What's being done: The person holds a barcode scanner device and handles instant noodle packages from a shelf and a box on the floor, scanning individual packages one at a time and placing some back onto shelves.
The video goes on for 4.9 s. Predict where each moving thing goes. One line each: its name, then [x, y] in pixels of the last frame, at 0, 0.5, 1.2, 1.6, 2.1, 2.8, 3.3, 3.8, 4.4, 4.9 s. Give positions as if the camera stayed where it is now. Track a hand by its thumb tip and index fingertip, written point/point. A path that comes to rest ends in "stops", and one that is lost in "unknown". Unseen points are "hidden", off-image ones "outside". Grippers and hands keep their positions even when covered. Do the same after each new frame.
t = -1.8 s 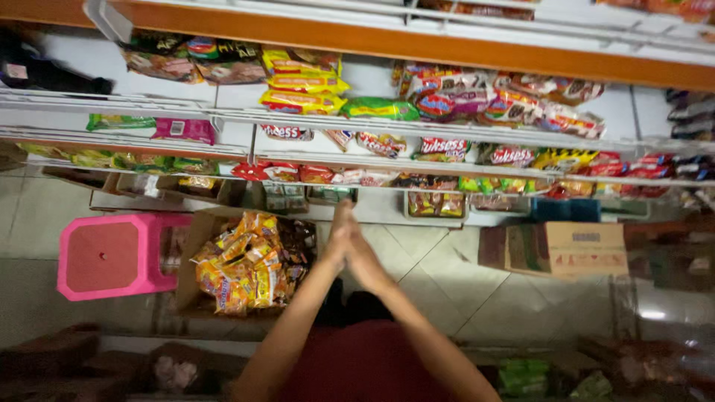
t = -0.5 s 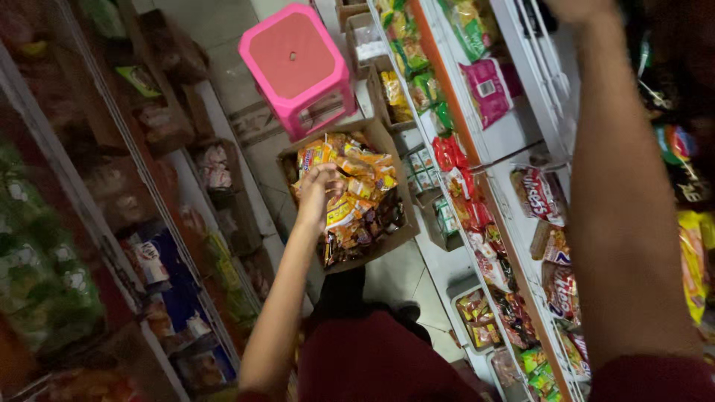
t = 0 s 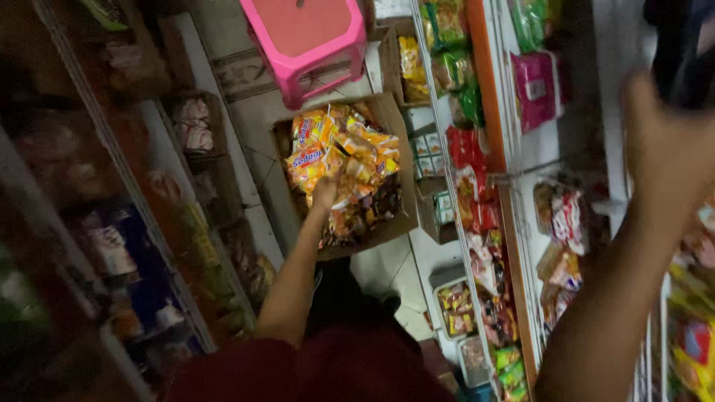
black barcode scanner: [681, 54] [437, 229] [435, 270] [491, 363] [521, 376] outside outside outside outside outside
black and orange Sedaap noodle packet: hidden hidden [384, 228] [442, 358] [451, 322] [481, 370] [551, 384] [578, 361] [583, 357] [569, 358]
left hand: [340, 176]/[339, 177] [365, 222]/[358, 220] [363, 255]/[371, 240] outside outside [547, 389]/[541, 367] [586, 336]/[561, 335] [572, 315]/[557, 317] [569, 317]/[559, 319] [573, 326]/[552, 329]
right hand: [622, 123]/[660, 102] [429, 248]/[440, 236] [429, 248]/[420, 245] [460, 323]/[441, 301] [477, 346]/[468, 314] [478, 373]/[523, 336] outside [466, 397]/[477, 386] outside outside

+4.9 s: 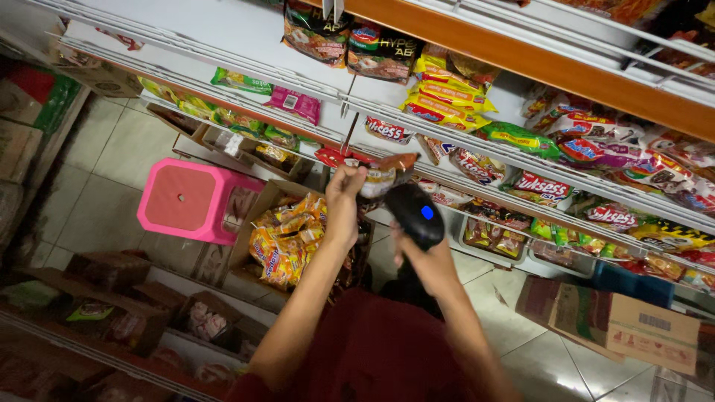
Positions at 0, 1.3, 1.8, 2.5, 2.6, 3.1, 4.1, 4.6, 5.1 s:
black barcode scanner: [416, 217] [406, 173] [421, 182] [406, 240] [420, 231] [418, 227] [577, 159] [617, 177] [455, 209]
black and orange Sedaap noodle packet: [384, 179] [380, 213] [382, 209] [381, 187] [382, 190] [410, 191] [473, 119] outside hidden
left hand: [364, 171]/[363, 181] [383, 192]/[379, 192] [373, 184]/[365, 196] [367, 180]/[361, 194] [373, 183]/[365, 189] [402, 186]/[400, 178] [474, 148]/[474, 64] outside [396, 192]/[399, 186]
right hand: [395, 234]/[396, 220] [396, 204]/[396, 185] [400, 207]/[408, 201] [388, 258]/[390, 250] [400, 248]/[400, 240] [431, 184]/[402, 192] [525, 167]/[551, 139] [568, 173]/[580, 164] [432, 221]/[433, 208]

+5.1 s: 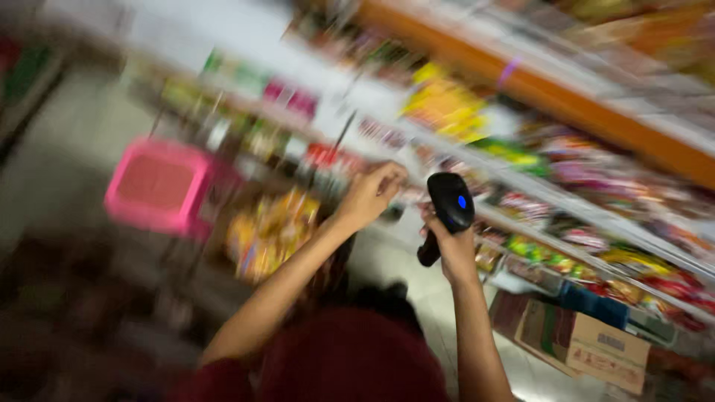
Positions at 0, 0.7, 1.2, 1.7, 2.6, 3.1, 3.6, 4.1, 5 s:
black barcode scanner: [449, 208] [363, 252] [373, 249] [368, 249] [457, 233] [479, 235] [496, 233] [451, 244] [472, 229]
black and orange Sedaap noodle packet: hidden hidden [321, 278] [315, 271] [393, 241] [420, 241] [433, 228] [409, 199] [441, 231]
left hand: [391, 186]/[396, 180] [330, 278]/[326, 279] [340, 278]/[325, 274] [330, 279]/[328, 274] [369, 256]/[388, 228] [380, 225]/[402, 222] [388, 211]/[387, 220] [392, 197]/[396, 205] [441, 213]/[443, 212]
right hand: [425, 218]/[427, 206] [361, 268]/[361, 261] [370, 264]/[374, 262] [366, 263]/[365, 259] [432, 246]/[441, 240] [444, 250]/[457, 229] [457, 239]/[476, 224] [427, 256]/[432, 259] [465, 223]/[455, 218]

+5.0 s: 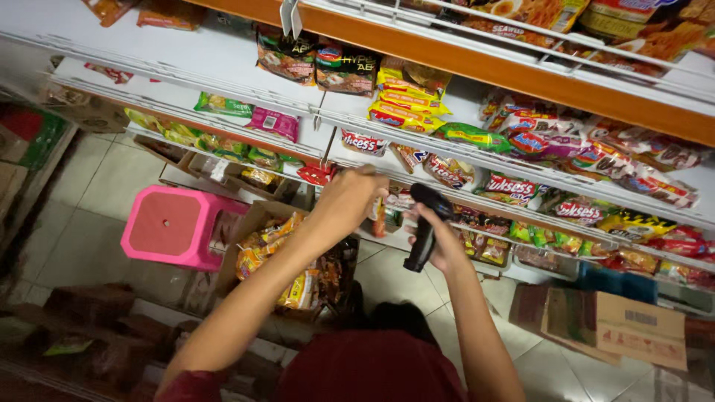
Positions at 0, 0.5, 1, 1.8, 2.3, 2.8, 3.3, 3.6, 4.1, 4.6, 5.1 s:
black barcode scanner: [428, 214] [438, 188] [518, 98] [525, 81] [407, 125] [365, 161] [346, 275] [362, 272] [381, 278] [346, 268] [279, 223]
black and orange Sedaap noodle packet: [380, 210] [403, 207] [428, 109] outside outside hidden hidden hidden hidden hidden hidden
black and orange Sedaap noodle packet: hidden hidden hidden hidden hidden hidden hidden hidden hidden [305, 269] [240, 234]
left hand: [376, 193]/[379, 192] [387, 221]/[352, 178] [389, 117]/[351, 57] outside outside [345, 12]/outside [306, 286]/[304, 286] [348, 293]/[340, 289] [345, 298]/[344, 294] [295, 288]/[288, 282] [213, 267]/[205, 244]
right hand: [418, 209]/[412, 207] [416, 208]/[415, 185] [469, 121]/[484, 76] [471, 93]/[487, 55] [370, 135]/[379, 118] [337, 174]/[343, 158] [345, 287]/[350, 286] [363, 284]/[367, 278] [378, 289]/[386, 288] [337, 267]/[336, 272] [287, 214]/[271, 222]

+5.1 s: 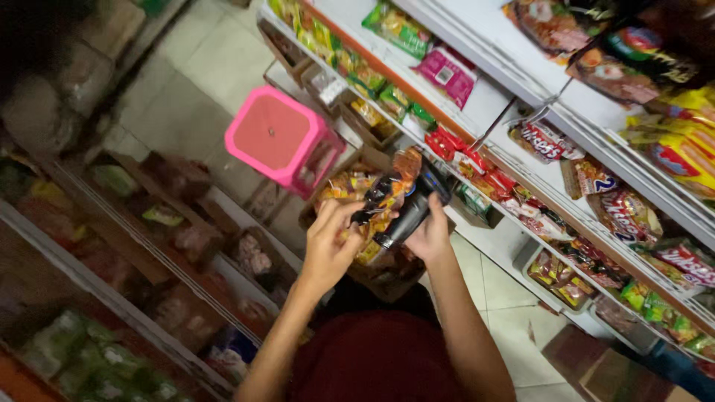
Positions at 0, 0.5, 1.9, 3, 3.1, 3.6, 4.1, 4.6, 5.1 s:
black barcode scanner: [422, 195] [461, 184] [557, 290] outside outside outside outside [456, 247] [452, 231]
black and orange Sedaap noodle packet: [385, 198] [402, 192] [549, 226] outside outside outside outside hidden hidden
left hand: [355, 231]/[360, 204] [365, 217]/[370, 198] [528, 216]/[519, 226] outside outside outside outside [410, 259]/[405, 256] [439, 245]/[426, 232]
right hand: [439, 191]/[411, 189] [432, 200]/[423, 188] [530, 299]/[529, 296] outside outside outside [680, 270]/[686, 255] [447, 258]/[449, 253] [459, 243]/[460, 229]

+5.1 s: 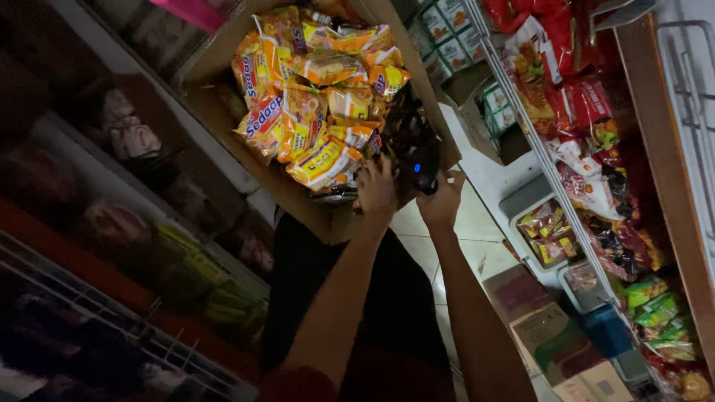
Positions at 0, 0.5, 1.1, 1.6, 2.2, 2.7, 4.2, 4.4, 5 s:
black barcode scanner: [421, 170] [414, 196] [403, 120] hidden hidden hidden hidden hidden hidden
black and orange Sedaap noodle packet: hidden [374, 158] [279, 95] hidden hidden hidden hidden hidden hidden
left hand: [394, 180]/[384, 156] [377, 179]/[353, 151] [185, 81]/[217, 63] unknown
right hand: [423, 190]/[433, 170] [403, 215]/[413, 211] [356, 131]/[352, 108] [184, 93]/outside unknown

